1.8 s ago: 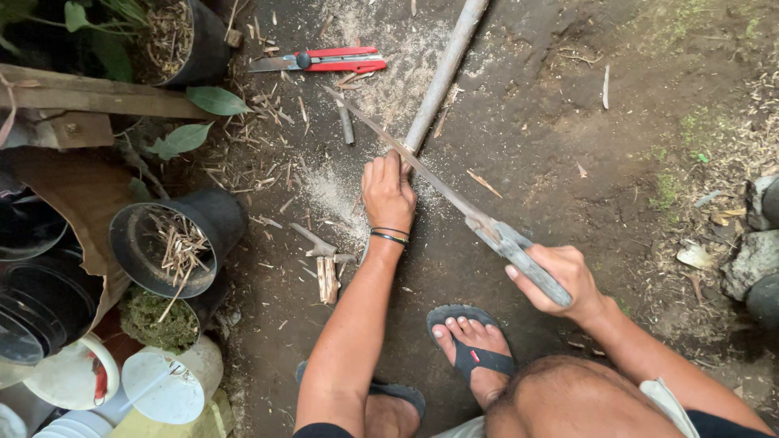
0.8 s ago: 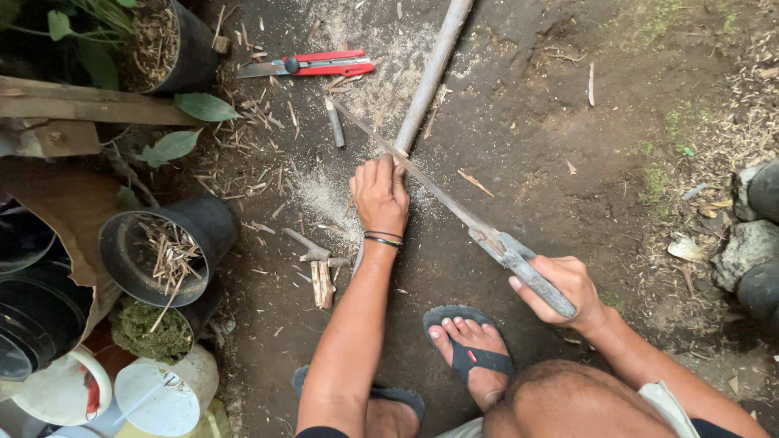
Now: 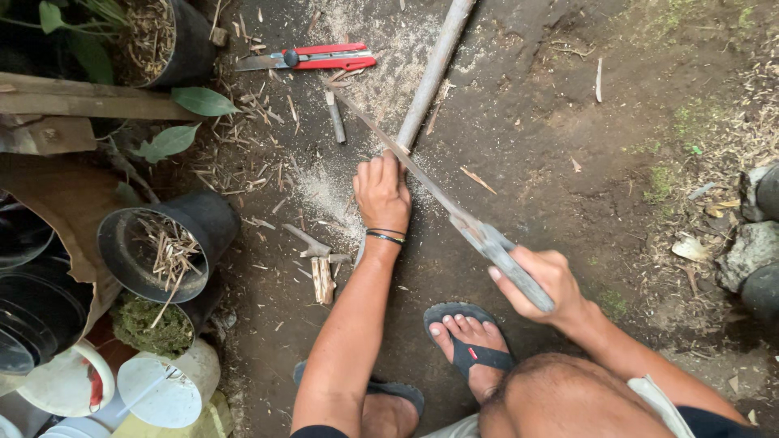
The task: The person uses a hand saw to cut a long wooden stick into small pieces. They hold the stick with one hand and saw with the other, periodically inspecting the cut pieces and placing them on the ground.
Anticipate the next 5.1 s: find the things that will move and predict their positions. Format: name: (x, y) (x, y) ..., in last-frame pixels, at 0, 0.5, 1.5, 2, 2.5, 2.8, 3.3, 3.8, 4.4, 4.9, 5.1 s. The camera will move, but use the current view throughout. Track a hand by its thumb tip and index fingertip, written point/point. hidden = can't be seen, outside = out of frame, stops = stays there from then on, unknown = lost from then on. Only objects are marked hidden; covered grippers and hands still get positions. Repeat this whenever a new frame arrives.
hand saw with grey handle: (455, 214) (427, 184) (463, 215) (493, 243) (466, 228) (489, 243) (469, 226) (476, 237) (461, 219) (493, 245) (476, 239)
right hand: (498, 271)/(505, 268) (473, 244)/(487, 245) (507, 274)/(514, 273) (539, 304)/(549, 306) (502, 284)/(512, 287) (525, 302)/(531, 302) (510, 288)/(520, 287) (513, 292)/(520, 291) (504, 275)/(516, 277) (527, 299)/(537, 299) (516, 296)/(527, 298)

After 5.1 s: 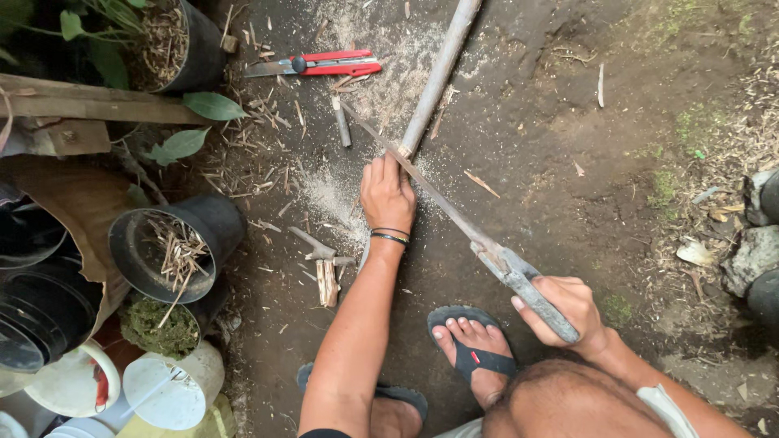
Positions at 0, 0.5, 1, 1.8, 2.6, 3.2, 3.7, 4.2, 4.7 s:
hand saw with grey handle: (480, 238) (487, 241) (499, 244) (425, 178) (431, 183) (468, 219) (466, 217) (459, 205) (423, 176)
right hand: (519, 295)/(531, 297) (527, 301)/(537, 301) (531, 300)/(540, 301) (474, 239)/(483, 238) (479, 245)/(489, 243) (510, 277)/(516, 274) (506, 274)/(512, 272) (505, 262)/(513, 262) (474, 236)/(484, 235)

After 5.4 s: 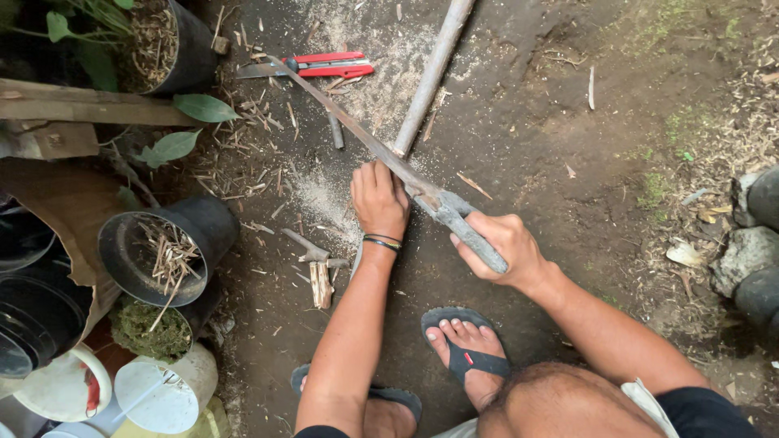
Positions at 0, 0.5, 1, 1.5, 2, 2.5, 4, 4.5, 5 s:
hand saw with grey handle: (408, 174) (448, 207) (456, 211) (456, 210) (427, 183) (410, 179) (440, 201) (460, 217) (454, 215)
right hand: (457, 239)/(467, 236) (495, 267)/(504, 265) (505, 270)/(512, 269) (503, 267)/(508, 266) (474, 244)/(483, 242) (461, 240)/(471, 238) (489, 260)/(497, 259) (506, 272)/(510, 269) (495, 265)/(504, 267)

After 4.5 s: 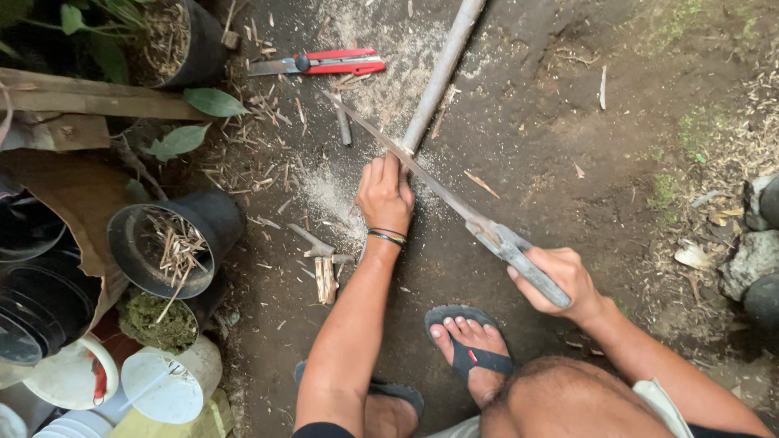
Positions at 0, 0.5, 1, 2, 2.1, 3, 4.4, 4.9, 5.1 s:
hand saw with grey handle: (466, 213) (460, 211) (404, 168) (443, 191) (453, 202) (416, 167) (448, 192) (489, 222) (512, 248)
left hand: (400, 169)/(395, 156) (400, 168)/(395, 156) (395, 171)/(393, 164) (396, 166)/(392, 149) (396, 167)/(392, 150) (397, 166)/(393, 161) (392, 160)/(389, 161) (389, 154)/(389, 159) (386, 156)/(388, 154)
right hand: (512, 269)/(516, 266) (501, 262)/(510, 264) (459, 227)/(472, 226) (493, 250)/(501, 249) (501, 259)/(510, 259) (473, 226)/(479, 225) (507, 248)/(513, 247) (537, 276)/(543, 275) (562, 302)/(570, 300)

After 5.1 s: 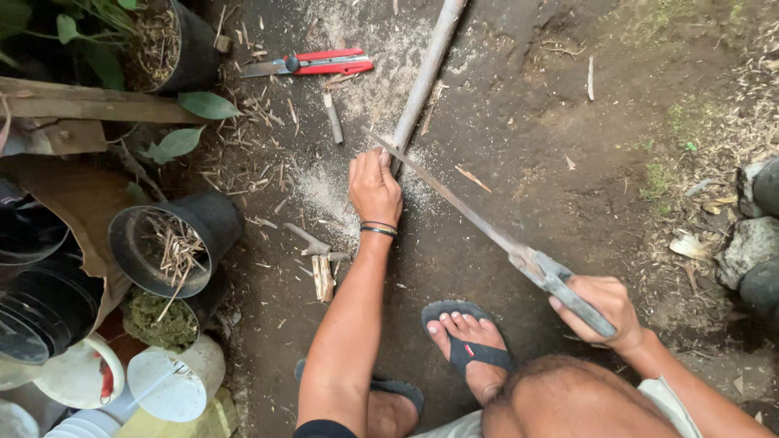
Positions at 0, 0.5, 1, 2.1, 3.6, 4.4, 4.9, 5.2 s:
hand saw with grey handle: (506, 243) (584, 210) (554, 191) (538, 226) (590, 144) (481, 218) (503, 213) (477, 192)
short pale wood piece: (387, 146) (376, 164) (412, 212) (385, 157) (327, 254) (397, 147) (379, 155) (321, 220)
left hand: (382, 154)/(384, 154) (372, 165)/(373, 161) (395, 203)/(420, 185) (386, 163)/(381, 150) (332, 258)/(320, 257) (405, 143)/(397, 147) (369, 146)/(376, 136) (329, 225)/(317, 220)
right hand: (556, 296)/(564, 293) (590, 296)/(605, 297) (543, 292)/(557, 279) (558, 295)/(572, 286) (553, 249)/(573, 251) (514, 281)/(523, 275) (528, 279)/(537, 270) (508, 275)/(525, 275)

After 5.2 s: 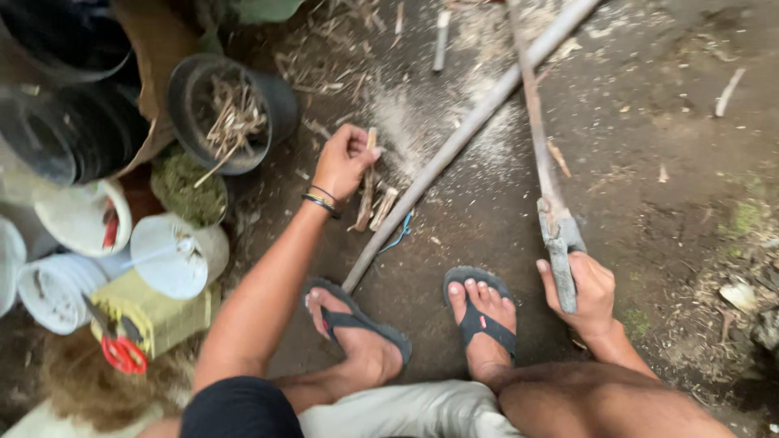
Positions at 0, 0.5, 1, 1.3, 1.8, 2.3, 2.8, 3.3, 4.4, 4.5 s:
hand saw with grey handle: (544, 170) (536, 166) (550, 203) (534, 191) (527, 190) (527, 186) (512, 155) (517, 171) (499, 120) (511, 153)
short split wood piece: (364, 207) (356, 200) (427, 133) (506, 86) (504, 81) (506, 79) (515, 79) (521, 76) (522, 76) (512, 85)
left hand: (377, 153)/(366, 144) (363, 198)/(351, 193) (419, 135)/(422, 136) (494, 96)/(483, 91) (484, 94)/(473, 101) (484, 97)/(475, 101) (487, 104)/(480, 102) (491, 104)/(479, 101) (485, 102)/(480, 97) (482, 102)/(476, 108)
right hand: (541, 262)/(560, 267) (522, 258)/(546, 260) (550, 273)/(563, 266) (534, 264)/(548, 264) (536, 263)/(550, 262) (541, 254)/(552, 255) (534, 231)/(545, 235) (532, 242)/(544, 247) (519, 200)/(532, 207) (531, 226)/(540, 226)

